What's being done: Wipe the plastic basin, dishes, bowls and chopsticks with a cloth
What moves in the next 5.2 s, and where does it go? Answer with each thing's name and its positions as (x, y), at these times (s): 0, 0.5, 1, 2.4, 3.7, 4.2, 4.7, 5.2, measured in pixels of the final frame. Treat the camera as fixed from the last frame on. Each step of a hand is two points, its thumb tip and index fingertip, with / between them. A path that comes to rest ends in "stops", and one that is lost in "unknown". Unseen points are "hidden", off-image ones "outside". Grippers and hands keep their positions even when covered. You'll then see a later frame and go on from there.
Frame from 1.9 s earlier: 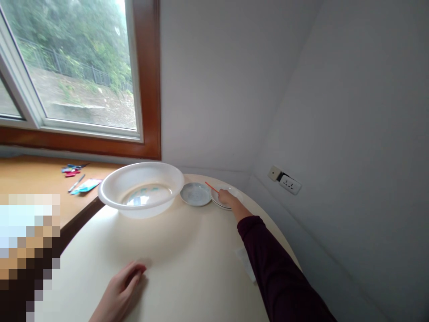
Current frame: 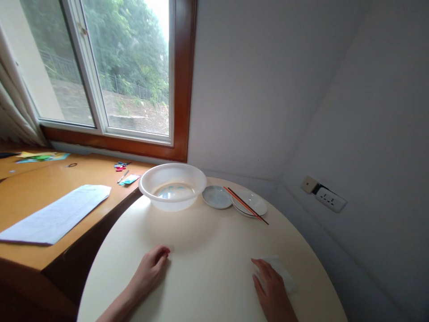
small white cloth: (280, 273) (284, 280) hidden (183, 191) stops
left hand: (167, 253)/(170, 257) (165, 255)/(169, 259) (160, 251)/(165, 255) (167, 266)/(176, 226) outside/(186, 266) (179, 306)/(188, 270) (179, 303)/(188, 269) (179, 303)/(188, 269)
right hand: (256, 275)/(251, 261) (282, 267)/(281, 270) unknown

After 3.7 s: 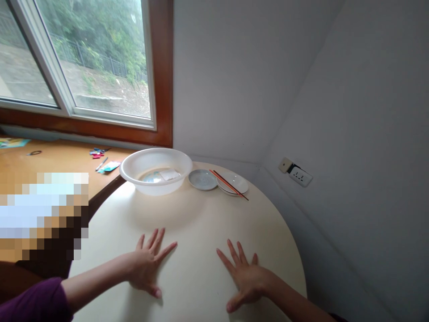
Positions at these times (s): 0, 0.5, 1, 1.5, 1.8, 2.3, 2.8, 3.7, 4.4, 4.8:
left hand: (160, 304)/(174, 242) (168, 274)/(176, 244) stops
right hand: (227, 318)/(218, 250) (217, 280)/(218, 250) unknown

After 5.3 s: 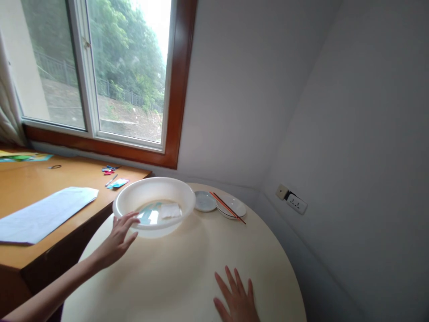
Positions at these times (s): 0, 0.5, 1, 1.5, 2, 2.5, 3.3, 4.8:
small white cloth: (170, 211) (170, 211) (170, 211) (184, 245) (179, 251) (177, 250) (182, 197) (170, 224)
translucent white plastic basin: (155, 207) (160, 218) (166, 233) (184, 234) (181, 229) (184, 228) (188, 228) (193, 224)
right hand: (215, 298)/(215, 274) (220, 294)/(219, 275) (243, 272)/(236, 266) (190, 254)/(188, 251) (186, 257)/(184, 258) (180, 259)/(180, 261) (175, 213)/(172, 198) (164, 240)/(168, 211)

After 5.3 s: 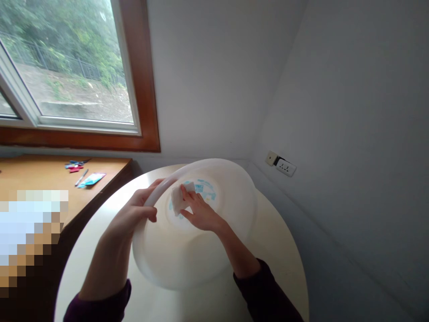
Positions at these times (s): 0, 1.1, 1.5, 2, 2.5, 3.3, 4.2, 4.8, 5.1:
small white cloth: (182, 198) (208, 200) (203, 216) (179, 235) (183, 237) (195, 233) (187, 242) (189, 242) (180, 242)
translucent white plastic basin: (194, 217) (195, 213) (194, 211) (196, 209) (195, 207) (193, 209) (196, 212) (182, 215) (184, 215)
left hand: (158, 212)/(179, 184) (161, 212)/(180, 180) (170, 207)/(179, 177) (174, 203)/(180, 176) (168, 201)/(176, 176) (168, 252)/(150, 230) (160, 239)/(149, 214) (140, 244)/(135, 232) (156, 253)/(144, 236)
right hand: (181, 211)/(181, 185) (206, 208)/(212, 190) (201, 225)/(205, 207) (179, 247)/(178, 240) (181, 250)/(176, 235) (186, 250)/(186, 233) (184, 261)/(183, 240) (180, 261)/(181, 239) (172, 261)/(175, 238)

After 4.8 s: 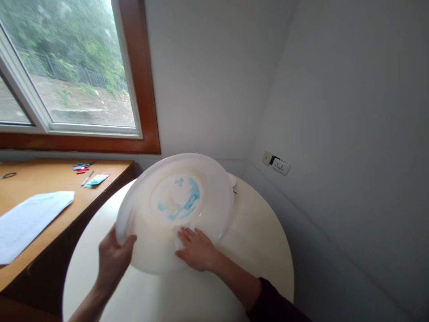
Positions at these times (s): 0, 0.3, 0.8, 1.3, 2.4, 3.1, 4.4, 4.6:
small white cloth: (184, 234) (175, 234) (185, 234) (186, 246) (181, 262) (173, 269) (192, 242) (183, 248)
translucent white plastic basin: (176, 208) (178, 208) (175, 209) (179, 210) (163, 230) (162, 226) (161, 218) (159, 219)
left hand: (137, 232)/(133, 222) (151, 240)/(141, 226) (145, 231)/(135, 221) (144, 215)/(133, 205) (140, 223)/(144, 217) (147, 251)/(149, 257) (122, 231)/(131, 227) (140, 243)/(148, 234)
right hand: (174, 251)/(177, 232) (167, 250)/(171, 231) (173, 249)/(181, 229) (170, 289)/(179, 243) (182, 274)/(187, 263) (175, 268)/(175, 270) (189, 242)/(192, 240) (184, 249)/(185, 245)

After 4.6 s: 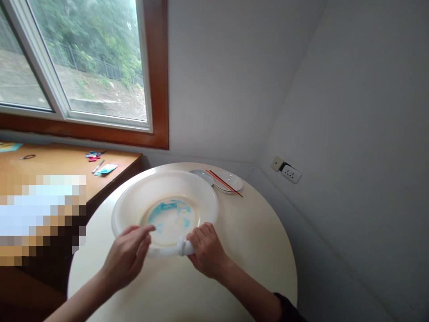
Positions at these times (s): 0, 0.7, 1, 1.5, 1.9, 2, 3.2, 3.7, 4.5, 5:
small white cloth: (186, 245) (174, 252) (190, 233) (189, 231) (179, 239) (189, 228) (195, 151) (136, 187) (153, 206) (160, 214)
translucent white plastic basin: (166, 214) (166, 214) (166, 211) (160, 213) (158, 214) (159, 213) (164, 202) (159, 188) (151, 203) (135, 166)
left hand: (146, 234)/(154, 227) (151, 238)/(159, 234) (132, 221)/(137, 222) (123, 215)/(128, 215) (127, 229)/(137, 226) (127, 232)/(134, 226) (136, 195)/(141, 201) (128, 185)/(137, 186) (86, 193)/(95, 200) (85, 186)/(97, 197)
right hand: (187, 246)/(188, 243) (180, 260)/(175, 240) (191, 242)/(185, 233) (190, 237)/(188, 237) (181, 243)/(183, 244) (190, 233)/(191, 237) (194, 151)/(192, 150) (118, 215)/(130, 180) (198, 161)/(190, 165) (166, 216)/(159, 204)

